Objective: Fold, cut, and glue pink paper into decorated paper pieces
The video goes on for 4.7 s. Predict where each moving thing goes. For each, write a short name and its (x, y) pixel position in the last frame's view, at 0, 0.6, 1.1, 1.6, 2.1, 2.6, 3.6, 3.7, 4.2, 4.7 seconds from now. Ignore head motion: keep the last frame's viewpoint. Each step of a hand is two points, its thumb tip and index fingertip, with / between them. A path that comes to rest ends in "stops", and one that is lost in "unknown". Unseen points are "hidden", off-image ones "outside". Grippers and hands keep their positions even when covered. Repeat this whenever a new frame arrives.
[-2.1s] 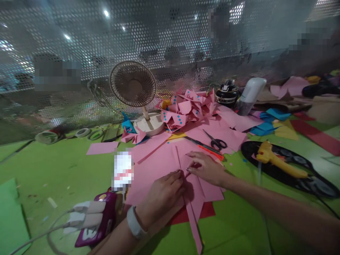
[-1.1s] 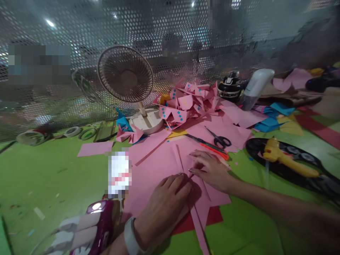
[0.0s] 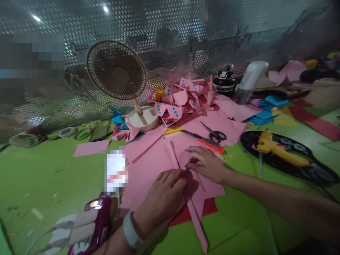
left hand: (187, 187)/(188, 183) (185, 187)/(186, 180) (188, 186)/(187, 181) (184, 189)/(189, 174) (183, 188)/(190, 172) (180, 190)/(187, 184) (180, 192)/(186, 185) (180, 192)/(186, 185) (178, 190)/(186, 181) (180, 192)/(187, 184)

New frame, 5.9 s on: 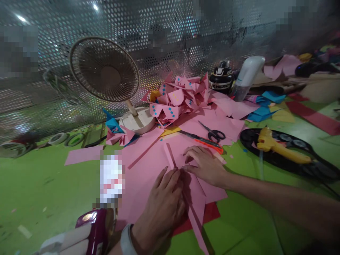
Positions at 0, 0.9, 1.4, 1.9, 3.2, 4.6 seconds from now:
left hand: (181, 194)/(186, 181) (183, 195)/(187, 181) (182, 172)/(168, 149) (183, 179)/(170, 150) (180, 177)/(169, 148) (180, 197)/(186, 188)
right hand: (183, 166)/(187, 163) (187, 168)/(185, 163) (189, 168)/(185, 163) (189, 168)/(186, 164) (192, 166)/(185, 166) (195, 177)/(191, 170)

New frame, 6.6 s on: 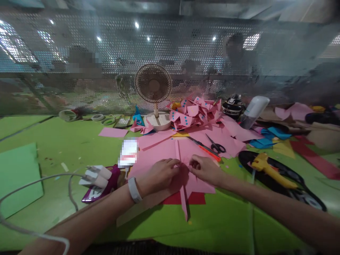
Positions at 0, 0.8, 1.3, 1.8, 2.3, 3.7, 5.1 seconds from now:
left hand: (175, 173)/(183, 171) (179, 185)/(182, 178) (179, 184)/(183, 178) (179, 182)/(184, 176) (179, 182)/(183, 176) (183, 176)/(187, 173) (185, 176)/(188, 172)
right hand: (190, 168)/(191, 168) (190, 171)/(191, 170) (190, 171)/(189, 170) (195, 174)/(188, 174) (195, 174)/(189, 174) (196, 176)/(192, 178) (192, 169)/(201, 176)

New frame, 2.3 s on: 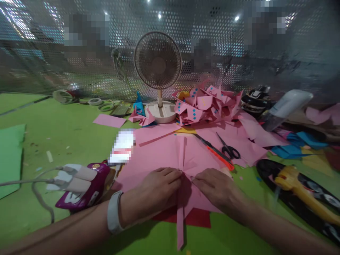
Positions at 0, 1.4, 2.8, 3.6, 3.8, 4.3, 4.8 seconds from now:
left hand: (179, 192)/(185, 184) (185, 187)/(189, 182) (188, 187)/(191, 181) (197, 175)/(179, 177) (198, 176)/(179, 177) (195, 179)/(180, 176) (187, 174)/(179, 172)
right hand: (200, 184)/(192, 182) (201, 187)/(195, 188) (197, 178)/(207, 187) (197, 180)/(207, 190) stops

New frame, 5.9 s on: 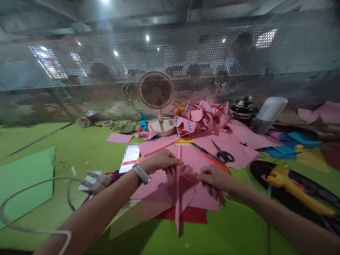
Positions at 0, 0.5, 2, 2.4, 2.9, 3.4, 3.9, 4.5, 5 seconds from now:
folded pink origami piece: (183, 182) (181, 181) (184, 175) (183, 175) (179, 173) (174, 168) (174, 164) (175, 161) (176, 157)
left hand: (185, 164)/(177, 171) (175, 159)/(169, 168) (183, 166)/(182, 174) (184, 169)/(183, 173) (179, 168)/(183, 170) (172, 163)/(173, 168) (176, 163)/(174, 169) (177, 161)/(177, 167) (177, 163)/(178, 165)
right hand: (198, 180)/(203, 188) (192, 184)/(192, 181) (193, 196)/(180, 195) (193, 199)/(182, 195) (193, 200)/(178, 195) (184, 192)/(173, 187) (182, 192)/(174, 191) (181, 188)/(175, 185) (184, 176)/(184, 172)

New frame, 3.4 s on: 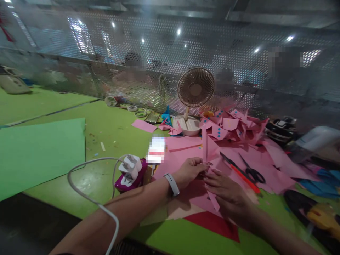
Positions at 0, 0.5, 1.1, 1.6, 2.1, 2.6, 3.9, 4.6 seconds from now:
folded pink origami piece: (208, 170) (209, 165) (213, 163) (213, 159) (212, 161) (212, 158) stops
left hand: (213, 164)/(207, 169) (216, 165)/(209, 171) (219, 164)/(213, 170) (218, 166)/(216, 168) (220, 171)/(220, 171) (222, 171)/(218, 171) (219, 166)/(216, 159) (219, 165)/(212, 165)
right hand: (214, 196)/(204, 188) (214, 197)/(207, 193) (216, 192)/(211, 187) (219, 181)/(217, 177) (216, 179)/(217, 173) (216, 179)/(217, 170) (218, 176)/(214, 175) (219, 175)/(215, 183)

